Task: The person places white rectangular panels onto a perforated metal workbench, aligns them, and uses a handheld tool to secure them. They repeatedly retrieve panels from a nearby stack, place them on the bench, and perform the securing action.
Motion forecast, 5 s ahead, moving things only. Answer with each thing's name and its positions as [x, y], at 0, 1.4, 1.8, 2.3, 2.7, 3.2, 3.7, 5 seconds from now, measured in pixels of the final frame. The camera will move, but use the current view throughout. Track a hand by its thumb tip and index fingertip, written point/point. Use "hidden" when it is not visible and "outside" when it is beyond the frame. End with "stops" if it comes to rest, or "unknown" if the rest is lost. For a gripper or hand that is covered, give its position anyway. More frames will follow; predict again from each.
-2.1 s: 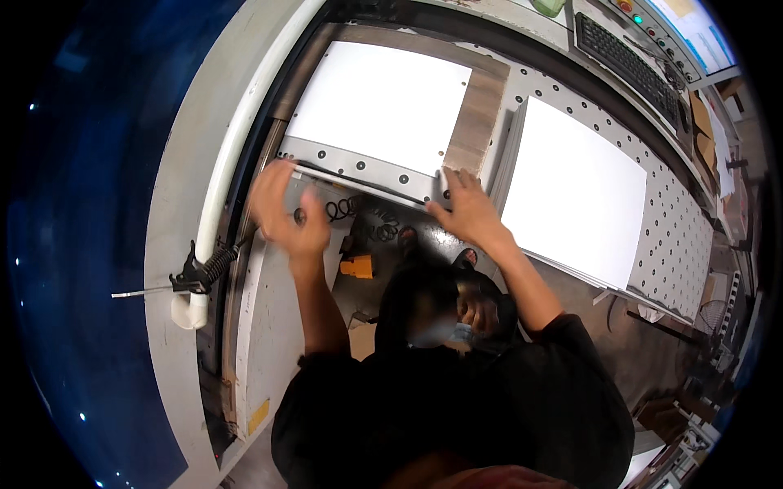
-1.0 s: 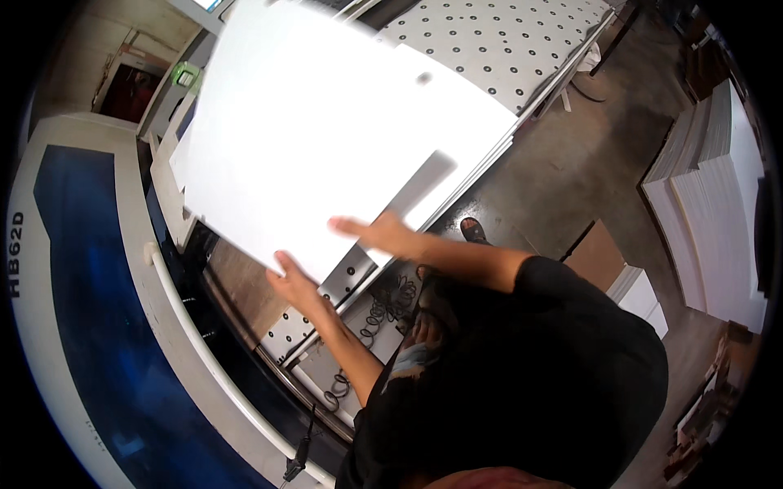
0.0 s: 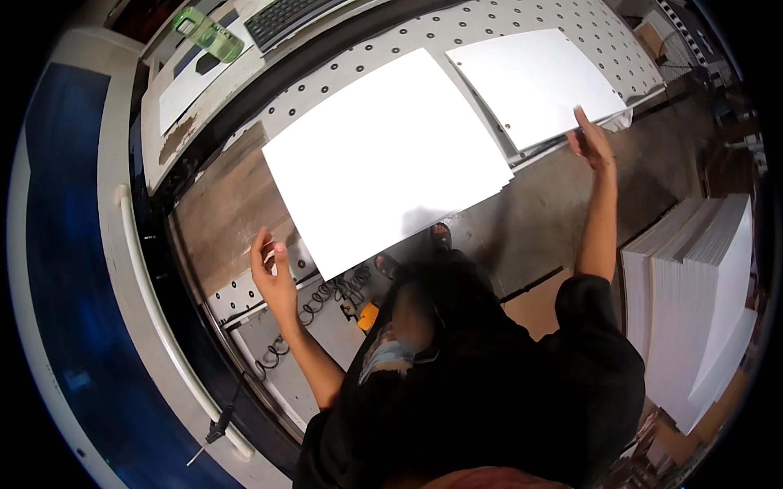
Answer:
white rectangular panel: [385, 159] [385, 159] [385, 159] [389, 152] [312, 184] [232, 222] [200, 236] [184, 229]
brown wooden board: [226, 214] [206, 220] [189, 236] [189, 236] [189, 236] [189, 236] [189, 236] [189, 220]
left hand: [280, 244]/[265, 230] [219, 241]/[199, 249] [251, 220]/[245, 212] [329, 224]/[319, 212] [253, 240]/[262, 231] [204, 278]/[196, 281] [233, 253]/[217, 276] [201, 255]/[193, 271]
right hand: [575, 115]/[570, 129] [456, 140]/[474, 119] [457, 142]/[473, 121] [467, 128]/[477, 110] [392, 153]/[403, 132] [249, 211]/[253, 198] [254, 257]/[240, 229] [218, 163]/[220, 142]

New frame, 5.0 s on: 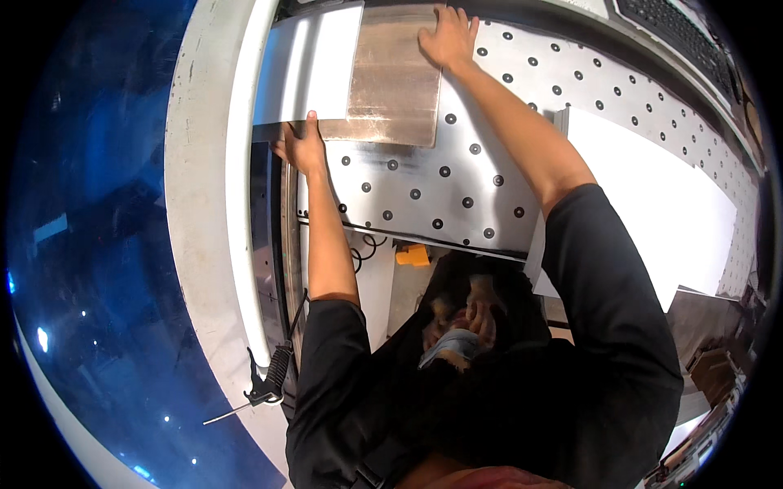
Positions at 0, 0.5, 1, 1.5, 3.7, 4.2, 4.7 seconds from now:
white rectangular panel: [308, 67] [301, 71] [298, 83] [300, 81] [305, 152] stops
brown wooden board: [391, 79] [395, 141] stops
black air blow gun with coiled hose: [268, 381] [268, 381] [268, 381] [268, 381] [268, 381] [268, 381] [259, 369]
left hand: [315, 113]/[284, 122] [309, 118]/[280, 129] [309, 116]/[283, 125] [308, 117]/[282, 127] [258, 462]/[242, 475] outside [256, 342]/[237, 361]
right hand: [422, 28]/[437, 7] [391, 63]/[403, 33] [342, 119]/[350, 78] [341, 120]/[351, 80] unknown

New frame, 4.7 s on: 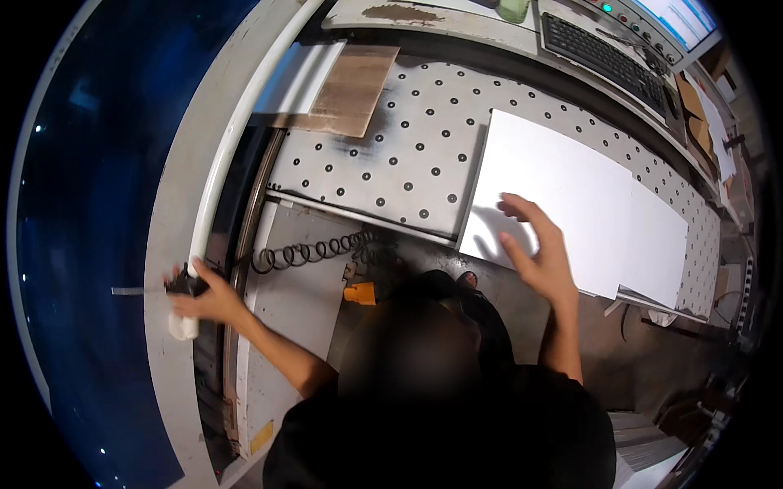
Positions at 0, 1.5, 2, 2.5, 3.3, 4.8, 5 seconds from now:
white rectangular panel: [301, 78] hidden hidden hidden hidden [363, 135] [375, 146]
black air blow gun with coiled hose: [186, 285] [503, 259] [505, 292] [527, 291] [564, 284] [486, 212] [402, 216]
left hand: [195, 259]/[169, 278] [393, 191]/[381, 210] [376, 191]/[379, 212] [443, 199]/[454, 195] [433, 199]/[439, 196] [411, 193]/[396, 168] [410, 222]/[410, 197]
right hand: [505, 235]/[504, 197] [495, 272]/[498, 268] [487, 294]/[489, 286] [518, 302]/[523, 296] [549, 299]/[550, 292] [471, 223]/[481, 215] [407, 241]/[414, 209]

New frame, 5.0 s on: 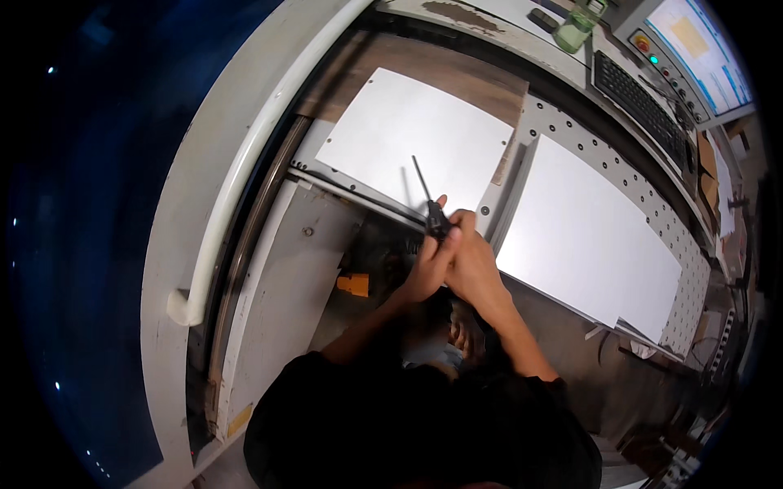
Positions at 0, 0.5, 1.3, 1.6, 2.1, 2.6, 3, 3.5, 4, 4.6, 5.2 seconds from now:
white rectangular panel: [416, 141] [416, 141] [416, 141] [416, 141] [423, 145] [415, 145] [590, 202] [649, 299] [642, 287] [643, 281] [654, 277]
brown wooden board: [453, 73] [453, 73] [453, 73] [453, 73] [453, 73] [453, 73] [453, 73] [453, 73] [453, 73] [453, 73] [417, 88]
black air blow gun with coiled hose: [438, 221] [335, 152] [227, 221] [192, 257] [206, 267] stops
left hand: [451, 230]/[449, 204] [338, 130]/[349, 134] [255, 213]/[231, 183] [203, 238]/[164, 248] [349, 150]/[329, 123] [318, 117]/[312, 128] [486, 159]/[473, 149] [560, 248]/[553, 211] [543, 246]/[538, 215] [427, 157]/[417, 133] [404, 128]/[372, 101]
right hand: [443, 249]/[456, 219] [506, 215]/[510, 196] [531, 202]/[525, 200] [433, 256]/[445, 226] [418, 248]/[453, 218] [451, 229]/[468, 204] [559, 257]/[561, 248] [648, 341]/[651, 335] [631, 323]/[634, 334] [631, 312]/[634, 322] [617, 274]/[630, 274]

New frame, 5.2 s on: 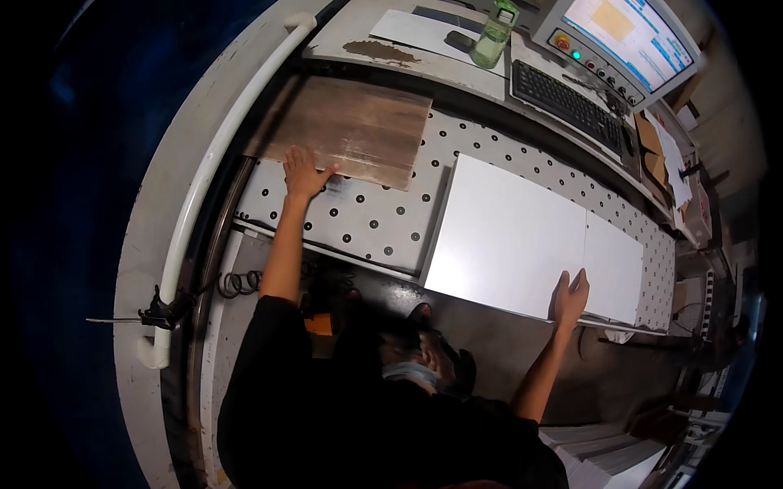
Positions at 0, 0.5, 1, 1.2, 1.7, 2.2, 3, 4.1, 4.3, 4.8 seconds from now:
white rectangular panel: [511, 238] [470, 214] [354, 154] [327, 140] [317, 123] [298, 108] [296, 105] stops
brown wooden board: [345, 128] [326, 125] [337, 87] [337, 87] [337, 87] [337, 87] [340, 123] stops
left hand: [338, 168]/[307, 145] [296, 157]/[275, 137] [277, 134]/[272, 129] [269, 147]/[246, 143] [336, 170]/[290, 168] [300, 145]/[266, 139] [288, 141]/[257, 139] [279, 146]/[251, 146] stops
right hand: [568, 273]/[583, 269] [538, 254]/[549, 247] [410, 187]/[418, 177] [367, 218]/[379, 198] unknown

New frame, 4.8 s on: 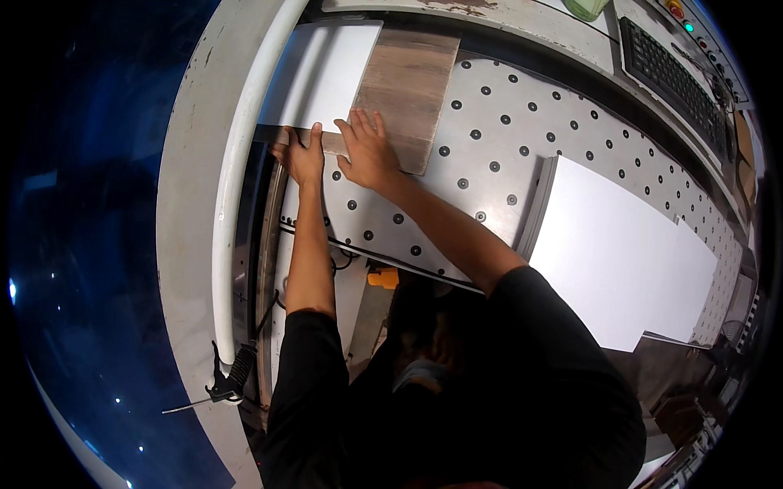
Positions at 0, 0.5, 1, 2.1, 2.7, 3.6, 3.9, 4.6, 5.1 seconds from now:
white rectangular panel: [321, 76] [316, 83] [320, 84] [296, 101] [296, 101] [296, 101] hidden hidden hidden
black air blow gun with coiled hose: [230, 377] [230, 377] [230, 377] [226, 363] [403, 295] [445, 359] [410, 330] [430, 356] [414, 351]
left hand: [320, 125]/[284, 126] [323, 123]/[289, 124] [326, 115]/[290, 116] [233, 351]/[202, 378] [420, 306]/[414, 291] [452, 376]/[469, 359] [424, 342]/[435, 323] [432, 369]/[451, 348] [413, 370]/[438, 354]
right hand: [341, 154]/[340, 120] [344, 153]/[342, 120] [375, 203]/[377, 175] [384, 249]/[384, 222] [582, 195]/[570, 188] [582, 191]/[578, 199] [571, 195]/[574, 212] [566, 198]/[568, 207] [568, 195]/[570, 206]

